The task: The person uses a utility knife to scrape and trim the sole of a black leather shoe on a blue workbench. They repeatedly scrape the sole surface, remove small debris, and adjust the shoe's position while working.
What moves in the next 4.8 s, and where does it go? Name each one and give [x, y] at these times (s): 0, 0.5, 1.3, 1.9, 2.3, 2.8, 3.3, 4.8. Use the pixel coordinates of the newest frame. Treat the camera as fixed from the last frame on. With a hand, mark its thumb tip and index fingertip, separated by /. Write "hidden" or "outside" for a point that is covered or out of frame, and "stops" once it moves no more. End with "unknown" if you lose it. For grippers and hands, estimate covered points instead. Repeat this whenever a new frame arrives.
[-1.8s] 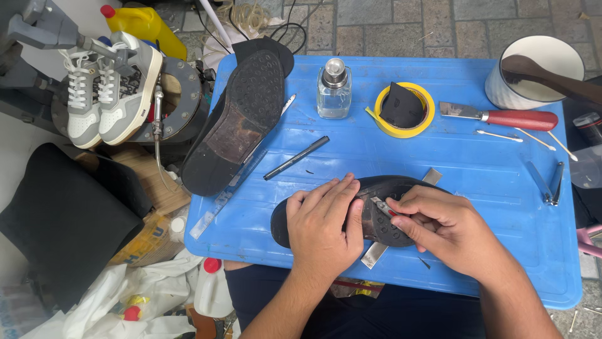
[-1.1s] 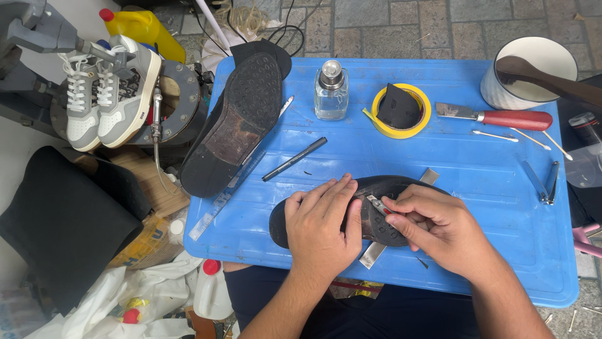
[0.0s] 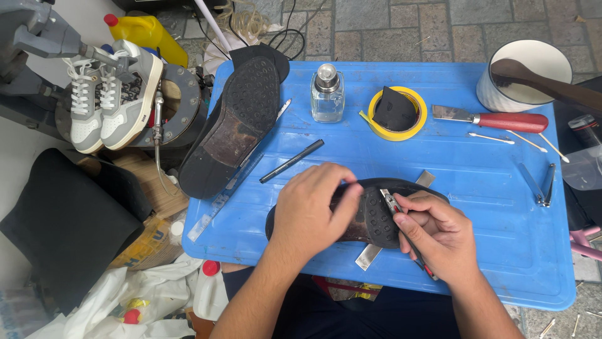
red and grey utility knife: [407, 232] [392, 213] [383, 207] stops
left hand: [358, 186]/[349, 182] [354, 189]/[347, 188] [350, 197]/[350, 191] stops
right hand: [400, 220]/[396, 201] [393, 222]/[388, 202] [385, 217]/[379, 202] stops

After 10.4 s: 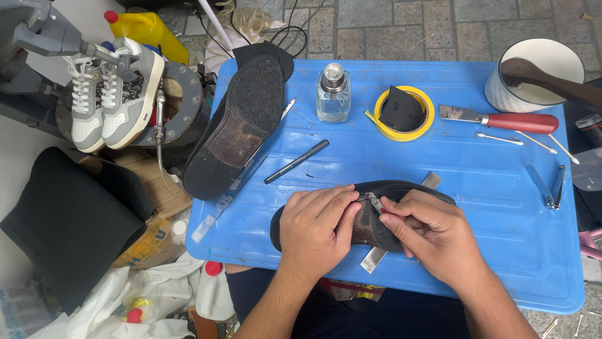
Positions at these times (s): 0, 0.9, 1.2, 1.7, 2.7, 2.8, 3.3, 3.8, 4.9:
black leather loafer: [361, 216] [362, 215] [363, 216] [360, 216] [360, 224] [356, 224] [359, 203] [361, 204] [348, 193]
red and grey utility knife: [383, 211] [383, 213] [410, 236] [412, 235] [415, 241] [417, 241] [440, 231] [432, 234] [410, 207]
left hand: [357, 203]/[355, 194] [357, 202]/[363, 187] [365, 205]/[367, 194] [336, 198]/[335, 196] [374, 224]/[353, 204] [372, 237]/[336, 191] [369, 235]/[345, 187] [368, 235]/[344, 193] [354, 186]/[334, 168]
right hand: [386, 222]/[381, 208] [386, 226]/[382, 213] [400, 220]/[397, 205] [403, 224]/[402, 202] [407, 235]/[412, 211] [405, 236]/[411, 212] [422, 220]/[430, 202] [383, 233]/[418, 206] [403, 201]/[407, 169]

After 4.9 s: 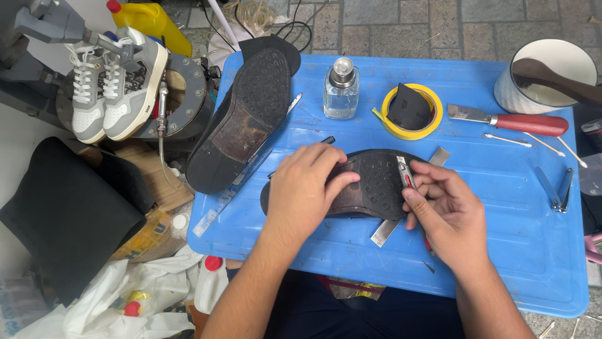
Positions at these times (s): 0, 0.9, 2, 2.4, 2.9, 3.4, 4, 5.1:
black leather loafer: [352, 186] [346, 178] [344, 185] [342, 193] [347, 183] [355, 186] [334, 191] [349, 177]
red and grey utility knife: [414, 202] [434, 215] [438, 232] [451, 213] [434, 189] [446, 192] [423, 208] hidden
blue plastic table: [390, 170] [390, 170] [390, 170] [387, 178] [396, 175] [404, 181] [392, 179] [402, 180]
white plastic jug with red cap: [211, 285] [211, 285] [211, 285] [211, 285] [211, 285] [211, 285] [211, 285] [210, 266]
left hand: [358, 178]/[339, 160] [356, 217]/[345, 143] [355, 218]/[343, 147] [198, 179]/[197, 182] [206, 182]/[220, 197] [229, 191]/[235, 197] [212, 200]/[225, 215] [230, 258]/[207, 259]
right hand: [407, 195]/[412, 163] [445, 211]/[440, 183] [415, 216]/[408, 205] [401, 228]/[433, 190] [391, 213]/[425, 176] [405, 213]/[434, 177] [380, 226]/[414, 194] [417, 225]/[452, 213]

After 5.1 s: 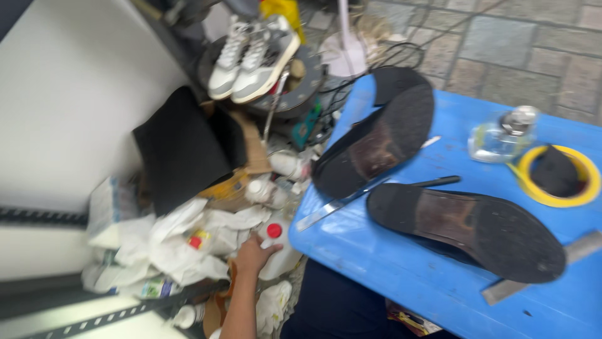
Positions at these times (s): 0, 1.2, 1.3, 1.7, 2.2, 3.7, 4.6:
black leather loafer: [463, 229] [463, 229] [463, 229] [463, 229] [463, 229] [480, 198] [480, 197]
red and grey utility knife: hidden hidden hidden outside hidden [517, 235] [497, 232]
blue plastic table: [513, 226] [534, 215] [510, 208] [488, 207] [531, 216] stops
white plastic jug with red cap: [277, 251] [350, 280] stops
left hand: [283, 246]/[260, 241] [305, 212]/[308, 194] [296, 214]/[301, 199] [280, 215]/[289, 202] [400, 212]/[392, 176] [462, 233]/[460, 167] [464, 235]/[461, 167]

